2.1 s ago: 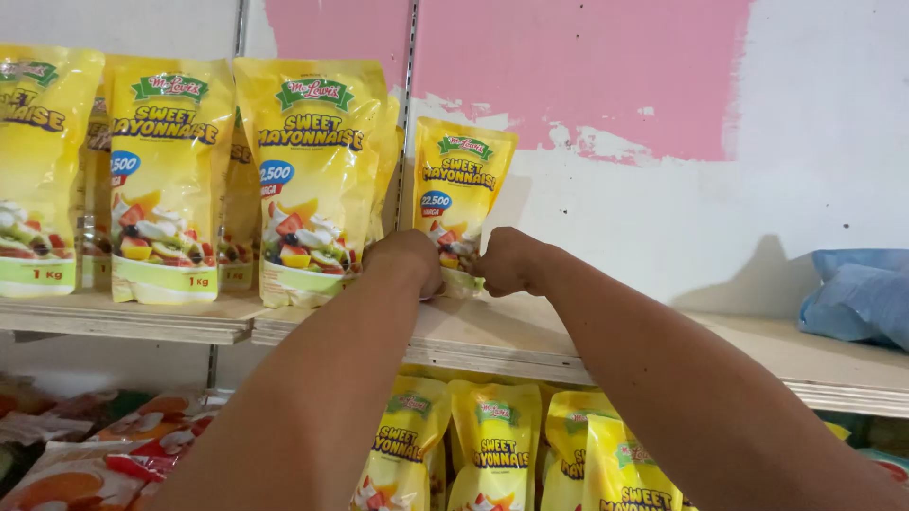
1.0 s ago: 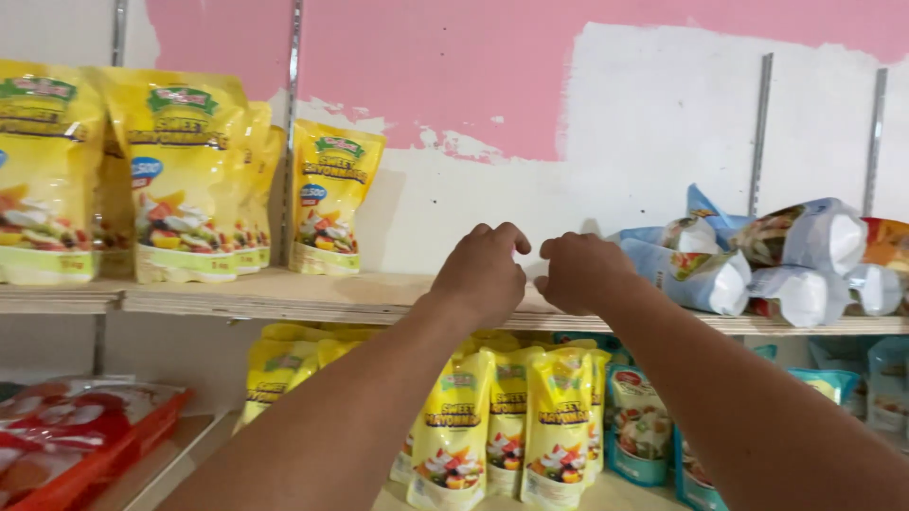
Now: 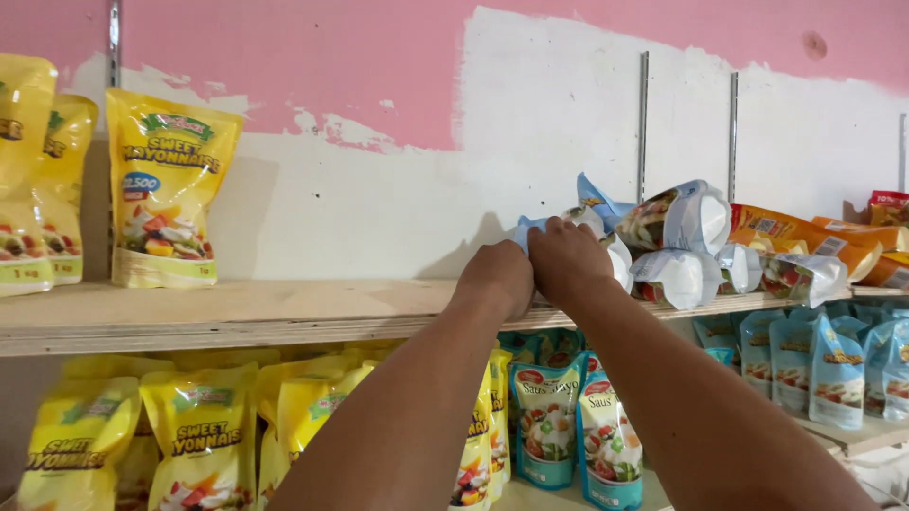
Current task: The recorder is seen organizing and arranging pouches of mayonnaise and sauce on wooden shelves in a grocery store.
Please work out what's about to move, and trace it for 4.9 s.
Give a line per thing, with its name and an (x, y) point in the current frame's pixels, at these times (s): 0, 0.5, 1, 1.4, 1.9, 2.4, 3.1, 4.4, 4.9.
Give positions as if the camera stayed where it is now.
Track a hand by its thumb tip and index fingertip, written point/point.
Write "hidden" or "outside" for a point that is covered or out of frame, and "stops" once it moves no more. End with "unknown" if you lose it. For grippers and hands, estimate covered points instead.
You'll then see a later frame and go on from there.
blue original mayonnaise pouch: (568, 248) (481, 239) (334, 196) (289, 219) (282, 212) (309, 197) (270, 166) (281, 188) (286, 190)
pink cloth: hidden (435, 295) (236, 191) (237, 199) (210, 141) (174, 201) (171, 134) (116, 269) hidden
left hand: (511, 273)/(514, 279) (443, 249)/(385, 227) (235, 112)/(256, 81) (226, 114)/(232, 77) (167, 82)/(185, 38) (152, 113)/(158, 127) (117, 40)/(136, 44) (123, 139)/(154, 156) (142, 286)/(142, 278)
right hand: (547, 260)/(546, 253) (508, 221)/(501, 222) (347, 187)/(341, 186) (225, 144)/(257, 88) (189, 74)/(223, 98) (271, 67)/(273, 70) (293, 62)/(306, 50) (309, 159)/(319, 177) (298, 227)/(303, 227)

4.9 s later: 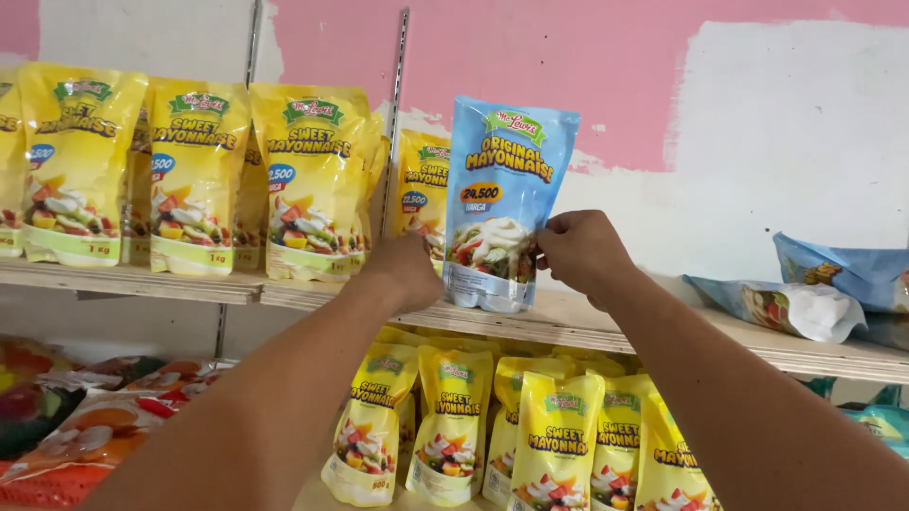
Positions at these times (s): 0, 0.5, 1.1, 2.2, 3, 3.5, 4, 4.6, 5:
blue original mayonnaise pouch: (500, 206) (501, 206) (480, 199) (435, 197) (433, 199) (431, 198) (424, 203) stops
left hand: (429, 280)/(421, 273) (446, 248)/(445, 249) (445, 259)/(420, 194) (387, 247)/(392, 197) (389, 254)/(391, 205) (429, 261)/(414, 243) (602, 309)/(592, 312) (743, 314)/(742, 305) (753, 308)/(754, 295)
right hand: (545, 243)/(541, 242) (535, 260)/(537, 252) (479, 265)/(510, 230) (438, 251)/(461, 207) (435, 250)/(457, 209) (477, 282)/(490, 229) (618, 313)/(613, 252) (790, 331)/(803, 280) (790, 316)/(784, 282)

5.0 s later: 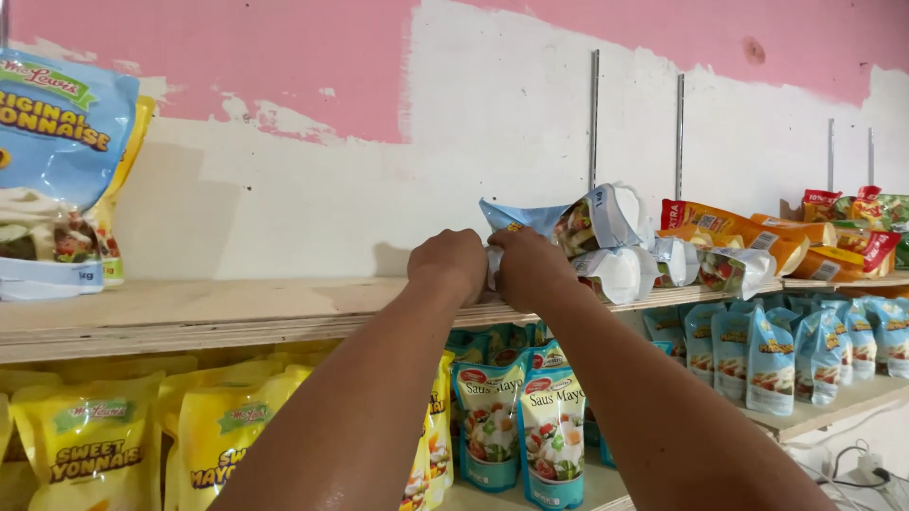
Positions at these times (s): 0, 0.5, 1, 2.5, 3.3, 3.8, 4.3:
blue original mayonnaise pouch: (493, 265) (465, 261) (302, 272) (247, 205) (216, 168) (215, 183) (214, 188)
pink cloth: hidden hidden hidden hidden (95, 297) (125, 256) (116, 104)
left hand: (457, 273)/(465, 260) (418, 258)/(423, 274) (208, 268)/(218, 282) (180, 173)/(210, 192) (132, 145)/(130, 158) (146, 148)/(146, 165) (106, 127)/(107, 80)
right hand: (497, 276)/(495, 246) (456, 260)/(474, 237) (267, 289)/(305, 255) (192, 83)/(257, 191) (138, 181)/(254, 129) (147, 193)/(229, 214) (202, 168)/(219, 187)

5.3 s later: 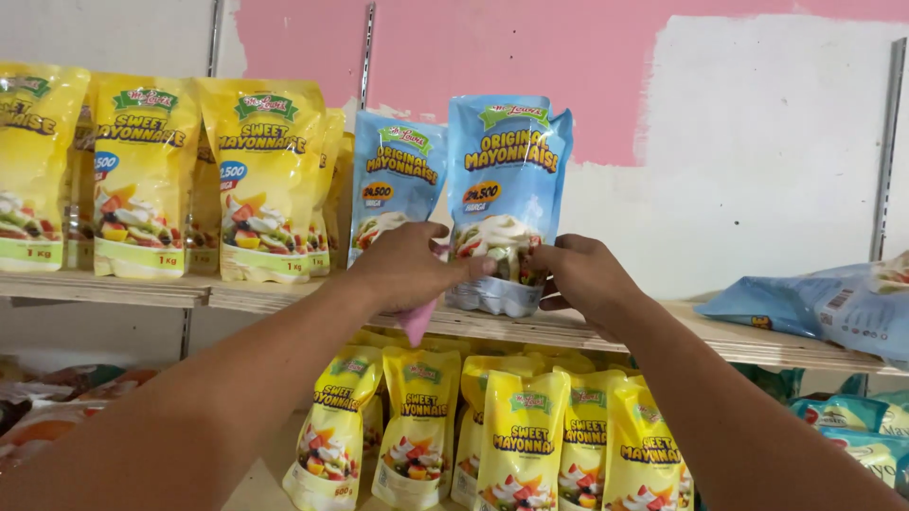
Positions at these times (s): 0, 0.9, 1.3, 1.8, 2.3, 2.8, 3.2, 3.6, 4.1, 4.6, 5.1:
blue original mayonnaise pouch: (503, 207) (438, 195) (388, 191) stops
blue original mayonnaise pouch: (817, 308) (817, 308) (817, 308) (817, 308) (817, 308) (817, 308) (817, 308) (817, 308) (817, 308) outside outside
pink cloth: (416, 319) (381, 315) (353, 308) (353, 299) (353, 303) (386, 326) (416, 347) (450, 371) outside hidden hidden
left hand: (489, 258)/(437, 236) (436, 274)/(397, 218) (384, 258)/(361, 187) (374, 258)/(355, 190) (376, 268)/(358, 200) (378, 265)/(368, 207) (430, 287)/(440, 234) (551, 345)/(542, 326) (727, 384)/(693, 345) (771, 334)/(741, 304) (749, 303)/(739, 310)
right hand: (527, 260)/(535, 257) (463, 253)/(497, 198) (416, 247)/(434, 188) (389, 265)/(419, 190) (394, 268)/(424, 194) (404, 270)/(426, 201) (441, 283)/(456, 211) (561, 311)/(548, 239) (738, 316)/(698, 276) (802, 300)/(802, 267) (813, 307)/(812, 303)

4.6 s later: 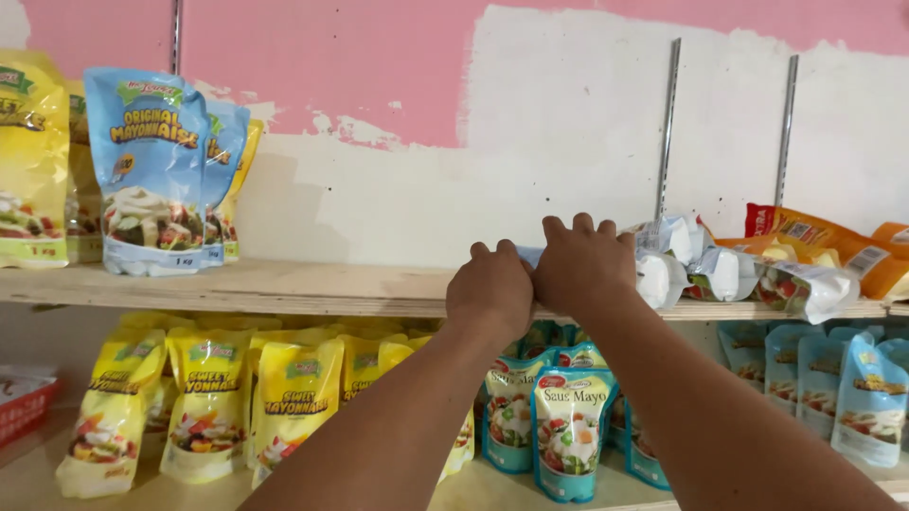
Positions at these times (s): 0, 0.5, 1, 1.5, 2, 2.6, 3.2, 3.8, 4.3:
blue original mayonnaise pouch: (596, 273) (588, 269) (512, 261) (384, 184) (389, 187) (376, 190) (373, 189) (375, 178) (366, 187)
left hand: (507, 291)/(499, 267) (505, 265)/(510, 272) (488, 210)/(477, 235) (380, 187)/(297, 145) (364, 166)/(283, 115) (341, 164)/(329, 135) (318, 90)/(317, 97) (295, 86)/(296, 76) (332, 150)/(251, 89)
right hand: (541, 261)/(552, 233) (556, 267)/(561, 264) (505, 188)/(503, 188) (386, 204)/(451, 200) (329, 254)/(399, 214) (328, 268)/(364, 231) (297, 258)/(392, 225) (411, 133)/(406, 136) (382, 174)/(395, 170)

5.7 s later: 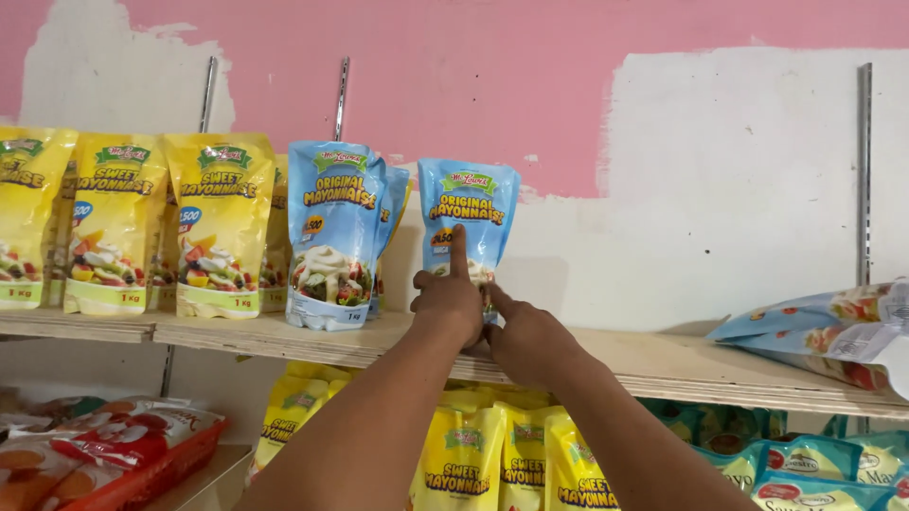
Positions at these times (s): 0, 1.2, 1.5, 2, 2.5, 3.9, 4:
blue original mayonnaise pouch: (463, 241) (445, 244) (444, 246) (442, 244) (442, 243) (464, 249) (464, 249)
left hand: (461, 303)/(449, 226) (454, 304)/(420, 228) (457, 310)/(422, 228) (455, 300)/(415, 229) (463, 310)/(430, 235) (825, 358)/(797, 344) (821, 347)/(786, 347)
right hand: (493, 326)/(499, 287) (469, 336)/(480, 288) (470, 336)/(479, 290) (471, 335)/(481, 293) (479, 333)/(483, 298) (817, 314)/(839, 298) (832, 306)/(876, 287)

